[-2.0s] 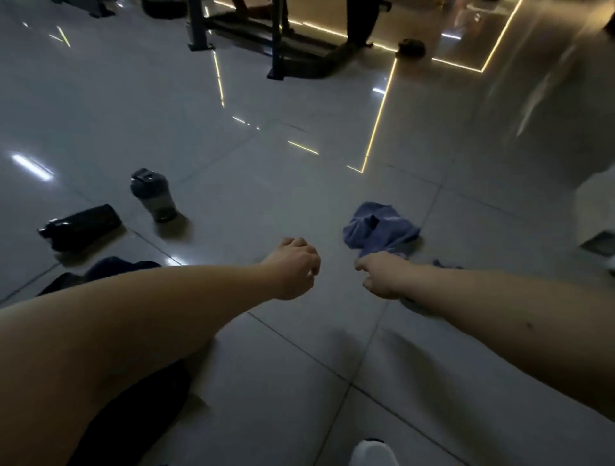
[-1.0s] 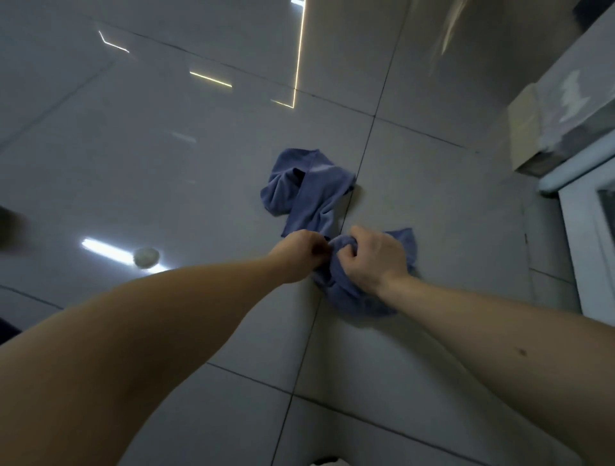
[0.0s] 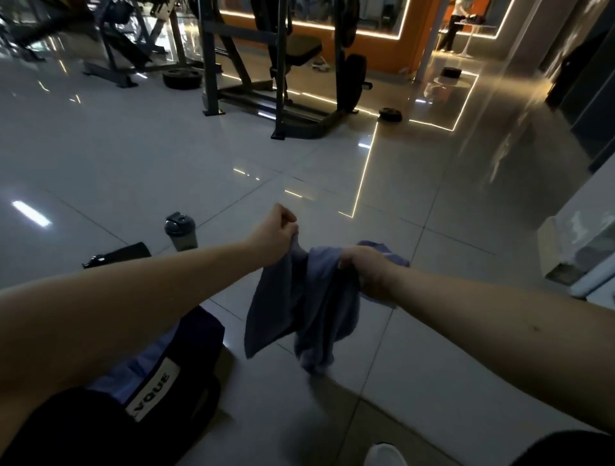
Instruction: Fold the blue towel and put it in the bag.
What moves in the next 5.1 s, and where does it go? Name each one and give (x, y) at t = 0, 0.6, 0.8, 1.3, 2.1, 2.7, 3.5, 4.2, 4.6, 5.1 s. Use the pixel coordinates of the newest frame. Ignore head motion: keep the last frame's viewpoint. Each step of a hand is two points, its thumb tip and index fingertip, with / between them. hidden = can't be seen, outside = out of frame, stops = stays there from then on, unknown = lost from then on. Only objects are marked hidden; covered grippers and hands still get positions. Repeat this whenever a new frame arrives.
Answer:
blue towel: (307, 298) (293, 330) (296, 326) (297, 322) (317, 277) (343, 190) (347, 227) (350, 164) (347, 250) (333, 340)
left hand: (294, 223)/(293, 219) (324, 249)/(306, 224) (304, 263)/(300, 257) (310, 261)/(300, 259) (266, 218)/(260, 225) (266, 95)/(268, 99) (271, 91)/(271, 102) (264, 27)/(265, 39) (267, 200)/(257, 213) (268, 339)/(262, 342)
right hand: (334, 266)/(332, 265) (312, 259)/(313, 259) (324, 258)/(323, 256) (325, 249)/(324, 252) (397, 210)/(395, 225) (446, 106)/(437, 116) (449, 100)/(441, 109) (487, 40)/(478, 50) (437, 196)/(436, 205) (405, 321)/(409, 326)

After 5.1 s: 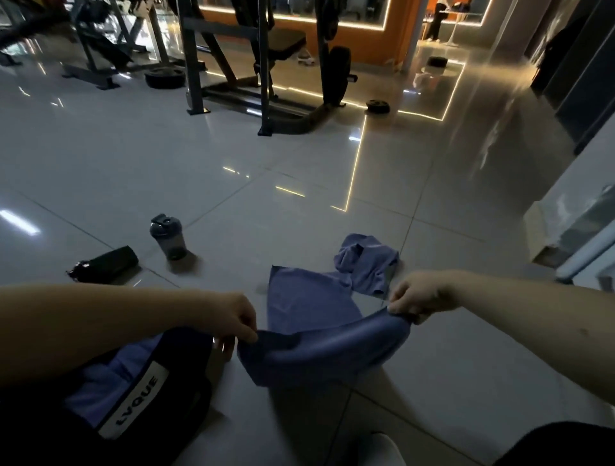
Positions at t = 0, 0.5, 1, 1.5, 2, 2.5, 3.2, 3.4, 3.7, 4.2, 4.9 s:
blue towel: (317, 334) (320, 323) (319, 328) (314, 370) (313, 364) (313, 358) (311, 315) (314, 280) (307, 267) (301, 302) (309, 292)
left hand: (253, 337)/(247, 340) (267, 287)/(265, 290) (284, 306)/(280, 293) (274, 345)/(277, 329) (274, 327)/(268, 326) (266, 302)/(264, 303) (263, 278)/(256, 282) (265, 257)/(256, 261) (266, 255)/(254, 262) (249, 258)/(232, 267) (256, 267)/(261, 257)
right hand: (390, 312)/(395, 316) (362, 292)/(367, 298) (343, 306)/(351, 302) (345, 340)/(355, 335) (348, 317)/(345, 318) (334, 297)/(334, 300) (357, 270)/(357, 272) (370, 244)/(369, 245) (375, 237)/(374, 236) (368, 248)/(367, 249) (383, 248)/(374, 249)

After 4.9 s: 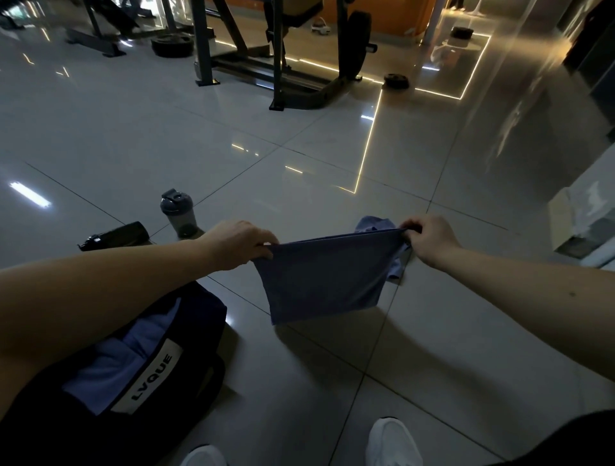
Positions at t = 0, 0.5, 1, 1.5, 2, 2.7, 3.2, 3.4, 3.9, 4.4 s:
blue towel: (327, 276) (328, 265) (335, 270) (330, 337) (328, 327) (328, 322) (325, 323) (327, 324) (323, 327) (329, 324)
left hand: (273, 247)/(278, 238) (277, 229)/(266, 228) (280, 272)/(285, 262) (281, 374)/(284, 365) (282, 310)/(279, 308) (292, 310)/(288, 293) (307, 328)/(296, 304) (318, 333)/(319, 312) (368, 363)/(364, 351) (358, 363)/(354, 361)
right hand: (407, 232)/(397, 233) (396, 225)/(398, 225) (400, 266)/(400, 265) (401, 363)/(400, 361) (373, 307)/(378, 306) (359, 311)/(363, 291) (352, 321)/(353, 300) (358, 308)/(359, 292) (369, 314)/(374, 311) (380, 335)/(382, 335)

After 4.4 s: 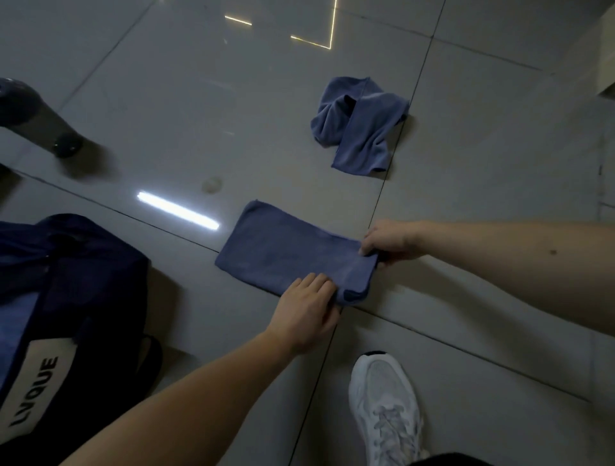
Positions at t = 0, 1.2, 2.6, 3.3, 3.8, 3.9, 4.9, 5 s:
blue towel: (293, 254) (297, 256) (287, 263) (283, 252) (282, 256) (283, 255) (272, 220) (247, 203)
left hand: (333, 303)/(328, 299) (314, 319)/(334, 293) (257, 267)/(247, 254) (273, 262)/(261, 242) (278, 269)/(262, 236) (279, 266)/(262, 233) (259, 222)/(237, 204) (230, 205)/(213, 185)
right hand: (362, 255)/(364, 255) (364, 244)/(349, 255) (307, 236)/(304, 235) (300, 226)/(307, 211) (294, 273)/(293, 237) (295, 271)/(296, 234) (281, 218)/(295, 223) (261, 199)/(279, 199)

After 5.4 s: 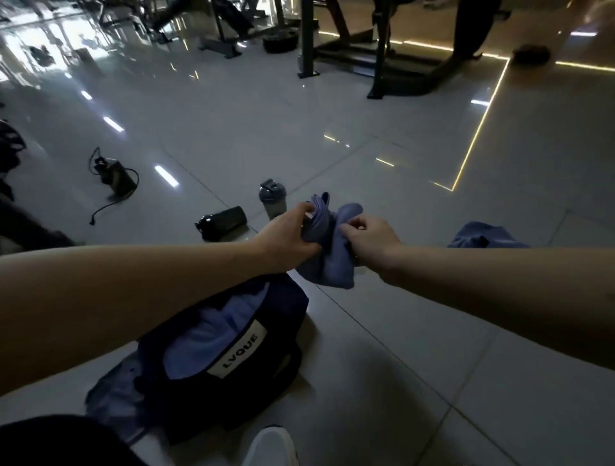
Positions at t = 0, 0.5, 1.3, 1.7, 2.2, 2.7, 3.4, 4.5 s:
blue towel: (331, 245) (219, 273) (191, 301) (183, 323) (175, 326) (178, 335) (188, 332) (174, 344)
left hand: (318, 245)/(315, 210) (210, 279)/(219, 280) (193, 369)/(193, 360) (175, 376)/(186, 374) (171, 387)/(181, 382) (161, 383)/(178, 366) (181, 389)/(185, 350) (147, 382)/(149, 380)
right hand: (341, 226)/(341, 234) (213, 278)/(231, 283) (204, 323)/(208, 297) (205, 345)/(204, 329) (186, 353)/(188, 333) (201, 354)/(201, 323) (216, 360)/(205, 331) (205, 365)/(164, 341)

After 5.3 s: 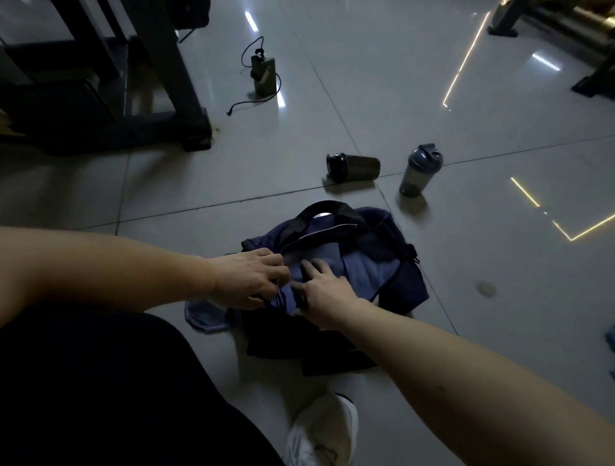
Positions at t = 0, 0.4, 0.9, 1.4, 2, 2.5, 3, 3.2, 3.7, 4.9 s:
blue towel: (309, 271) (365, 294) (365, 294) (365, 294) (365, 294) (365, 294) (365, 294) (365, 294) (365, 294) hidden
blue towel: (610, 341) (610, 341) (610, 341) (610, 341) outside outside hidden outside hidden hidden
left hand: (269, 301)/(265, 297) (353, 281)/(357, 282) (543, 334)/(548, 337) outside outside outside outside outside outside unknown
right hand: (294, 309)/(291, 286) (424, 292)/(422, 294) outside/(605, 355) outside outside outside outside outside outside unknown

